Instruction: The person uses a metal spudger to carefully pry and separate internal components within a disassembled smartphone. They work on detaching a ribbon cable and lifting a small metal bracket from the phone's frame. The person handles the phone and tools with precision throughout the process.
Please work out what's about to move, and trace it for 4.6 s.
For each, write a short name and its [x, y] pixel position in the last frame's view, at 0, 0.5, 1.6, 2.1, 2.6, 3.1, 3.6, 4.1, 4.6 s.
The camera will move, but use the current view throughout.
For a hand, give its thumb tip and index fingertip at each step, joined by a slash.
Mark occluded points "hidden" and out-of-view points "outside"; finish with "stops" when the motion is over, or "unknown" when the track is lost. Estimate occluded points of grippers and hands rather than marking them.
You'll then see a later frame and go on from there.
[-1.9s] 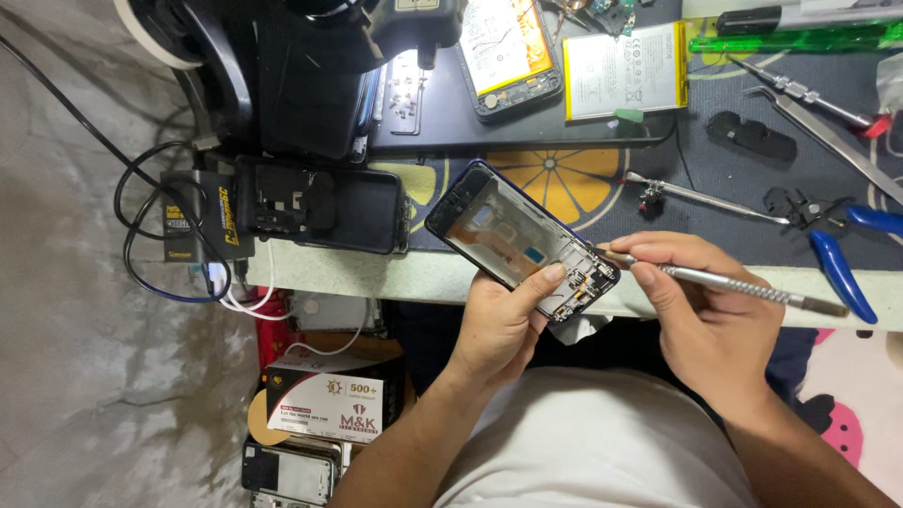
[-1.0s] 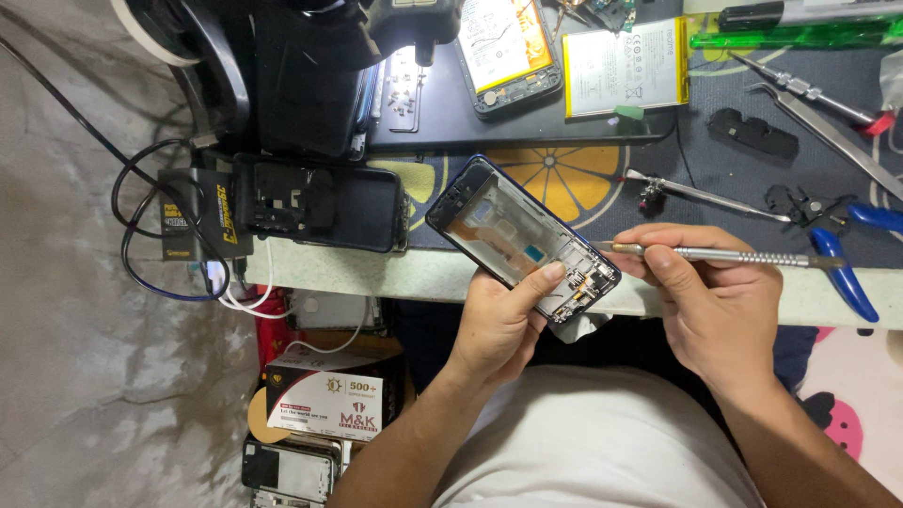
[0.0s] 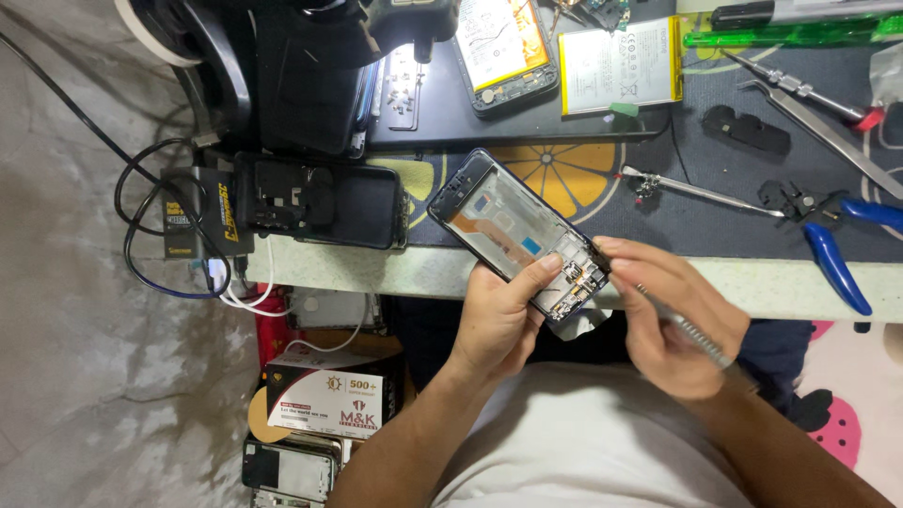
disassembled phone frame with orange ribbon cable: [519, 234] [527, 237] [523, 239] [522, 237] [521, 238] [528, 239] [524, 239] [522, 242] [536, 243]
metal spudger with ribbed handle: [687, 327] [700, 244] [661, 220] [659, 225] [718, 172] stops
curved metal tweezers: [830, 138] [830, 138] [830, 138] [830, 138] [830, 138] [830, 138] [779, 108] [594, 252] [588, 223]
left hand: [552, 260]/[553, 235] [554, 264]/[560, 241] [549, 267]/[558, 240] [551, 264]/[558, 242] [551, 262]/[550, 233] [560, 266]/[559, 236] [557, 268]/[556, 239] [543, 259]/[547, 233] [493, 272]/[539, 283]
right hand: [623, 274]/[624, 258] [666, 241]/[642, 243] [591, 259]/[592, 235] [590, 256]/[596, 247] [730, 192]/[727, 179] [762, 176]/[773, 168] [825, 161]/[825, 137] [618, 248]/[641, 235] [613, 238]/[604, 231]

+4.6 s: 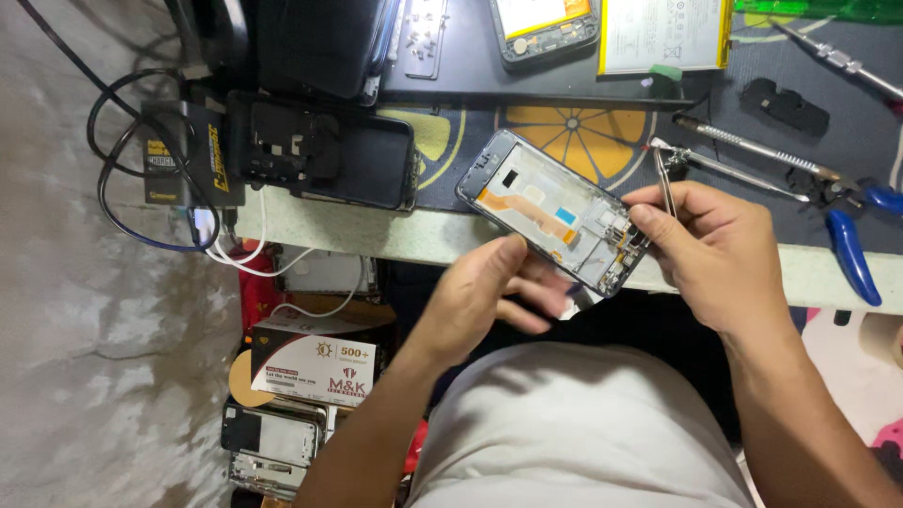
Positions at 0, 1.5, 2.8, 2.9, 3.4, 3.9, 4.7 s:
disassembled phone frame with orange ribbon cable: [555, 213] [572, 220] stops
curved metal tweezers: [665, 186] [669, 160] [639, 142] stops
left hand: [516, 240]/[558, 254] [579, 278]/[569, 190] [582, 285]/[568, 196] stops
right hand: [639, 210]/[628, 203] [663, 221]/[679, 201] [662, 237]/[653, 204] [663, 236]/[654, 205] [663, 242]/[652, 208] [657, 236]/[652, 205] [653, 234]/[653, 207]

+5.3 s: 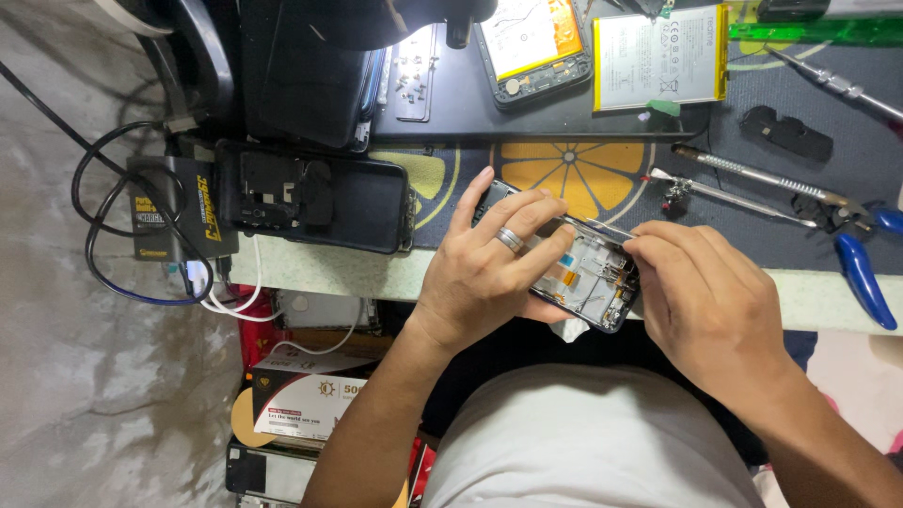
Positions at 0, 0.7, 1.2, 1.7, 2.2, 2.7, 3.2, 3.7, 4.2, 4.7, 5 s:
curved metal tweezers: [615, 233] [614, 234] [636, 241] [639, 241] [647, 244] [655, 227] [651, 225] [660, 230] [652, 226] stops
left hand: [579, 323]/[565, 233] [582, 319]/[563, 229] [576, 321]/[564, 233] [575, 315]/[562, 233] [578, 312]/[574, 231] [595, 292]/[569, 215] [605, 297]/[566, 223] [602, 293]/[570, 224] [603, 293]/[570, 224] [598, 295]/[568, 220] [598, 297]/[566, 216]
right hand: [643, 265]/[638, 243] [644, 268]/[630, 241] [664, 272]/[665, 253] [673, 273]/[671, 255] [678, 275]/[676, 255] [676, 258]/[680, 241] [671, 253]/[673, 234] [688, 257]/[690, 238] [674, 258]/[677, 237] [671, 249]/[674, 229] [668, 250]/[669, 230]

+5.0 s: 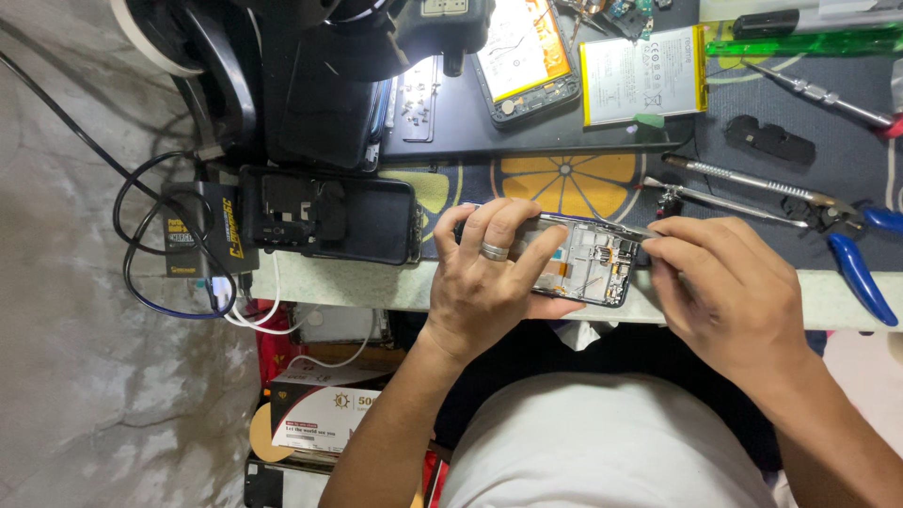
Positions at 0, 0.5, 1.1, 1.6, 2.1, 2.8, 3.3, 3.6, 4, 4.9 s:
disassembled phone frame with orange ribbon cable: [552, 254] [553, 255] [556, 257] [573, 264] [601, 275] [599, 281] [596, 288] [595, 289] [596, 299] [606, 290]
curved metal tweezers: [635, 233] [630, 228] [627, 232] [629, 233] [626, 242] [623, 243] [623, 245] [624, 248] [623, 254] [723, 241]
left hand: [593, 305]/[558, 230] [584, 309]/[556, 231] [588, 309]/[560, 234] [582, 306]/[568, 240] [581, 275]/[570, 244] [579, 285]/[573, 235] [577, 288]/[570, 238] [577, 292]/[571, 244] [579, 307]/[570, 256] [585, 295]/[576, 240]
right hand: [657, 259]/[654, 239] [654, 256]/[649, 236] [659, 267]/[646, 240] [652, 260]/[651, 245] [649, 261]/[648, 247] [648, 262]/[648, 250] [646, 259]/[648, 249] [646, 265]/[649, 250] [641, 269]/[645, 254] [664, 250]/[726, 204]

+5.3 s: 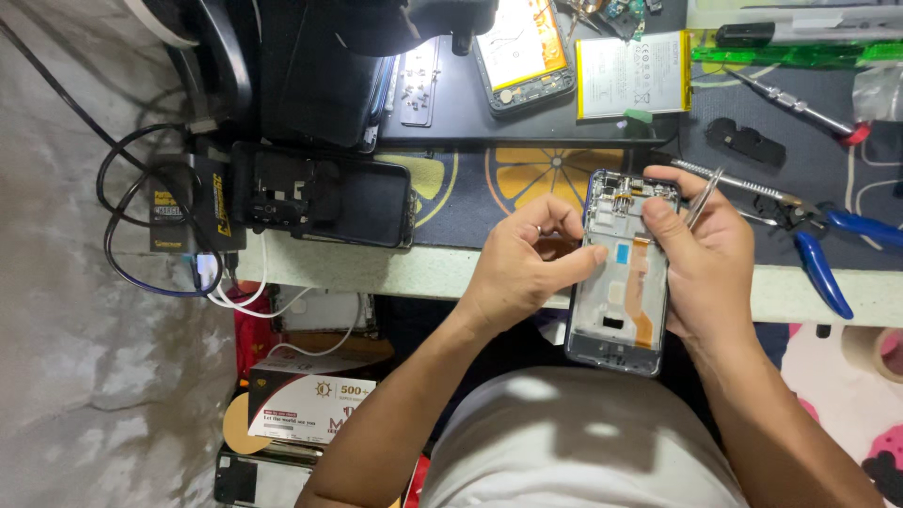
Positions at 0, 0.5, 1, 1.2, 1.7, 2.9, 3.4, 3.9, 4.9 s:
curved metal tweezers: [700, 203] [712, 205] [717, 211] [717, 212] stops
left hand: [606, 254]/[580, 238] [608, 255]/[592, 210] [612, 266]/[591, 225] [613, 264]/[591, 231] [606, 260]/[593, 221] [599, 281]/[595, 228] [598, 280]/[594, 229] [596, 282]/[587, 262] [574, 264]/[589, 260]
right hand: [652, 205]/[652, 175] [661, 203]/[662, 177] [664, 209]/[661, 185] [661, 210]/[659, 185] [663, 209]/[665, 184] [664, 212]/[670, 186] [662, 214]/[671, 188] stops

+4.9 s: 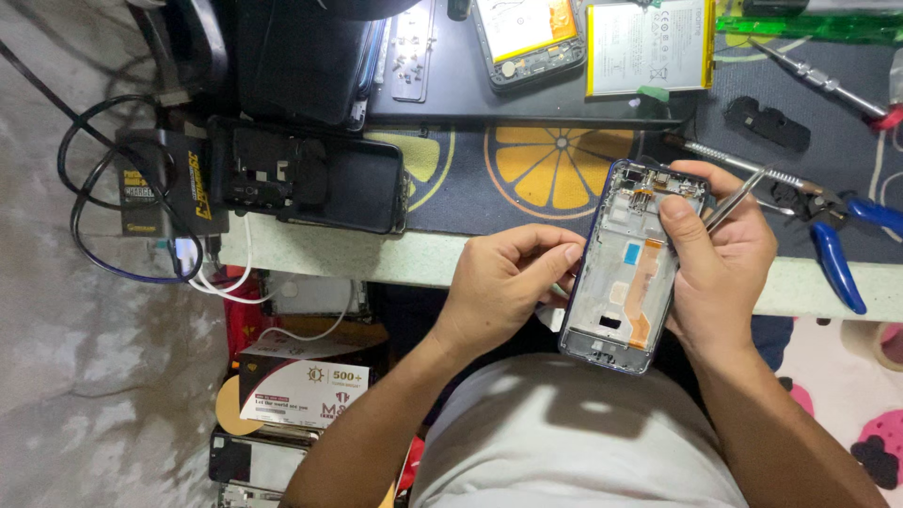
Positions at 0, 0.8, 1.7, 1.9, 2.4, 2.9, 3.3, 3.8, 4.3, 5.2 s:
curved metal tweezers: [732, 202] [728, 199] [646, 219] [624, 233] [625, 236] stops
left hand: [571, 252]/[587, 247] [587, 282]/[590, 243] [588, 263]/[593, 238] [589, 264]/[593, 238] [589, 265]/[593, 247] [589, 266]/[589, 245] [591, 266]/[590, 243] [594, 269]/[588, 247] stops
right hand: [671, 201]/[683, 172] [668, 196]/[683, 173] [669, 254]/[674, 232] [654, 262]/[656, 239] [648, 267]/[656, 245] [647, 263]/[648, 246] [643, 261]/[648, 247] [642, 262]/[646, 251] [640, 264]/[650, 248] [674, 257]/[660, 237]

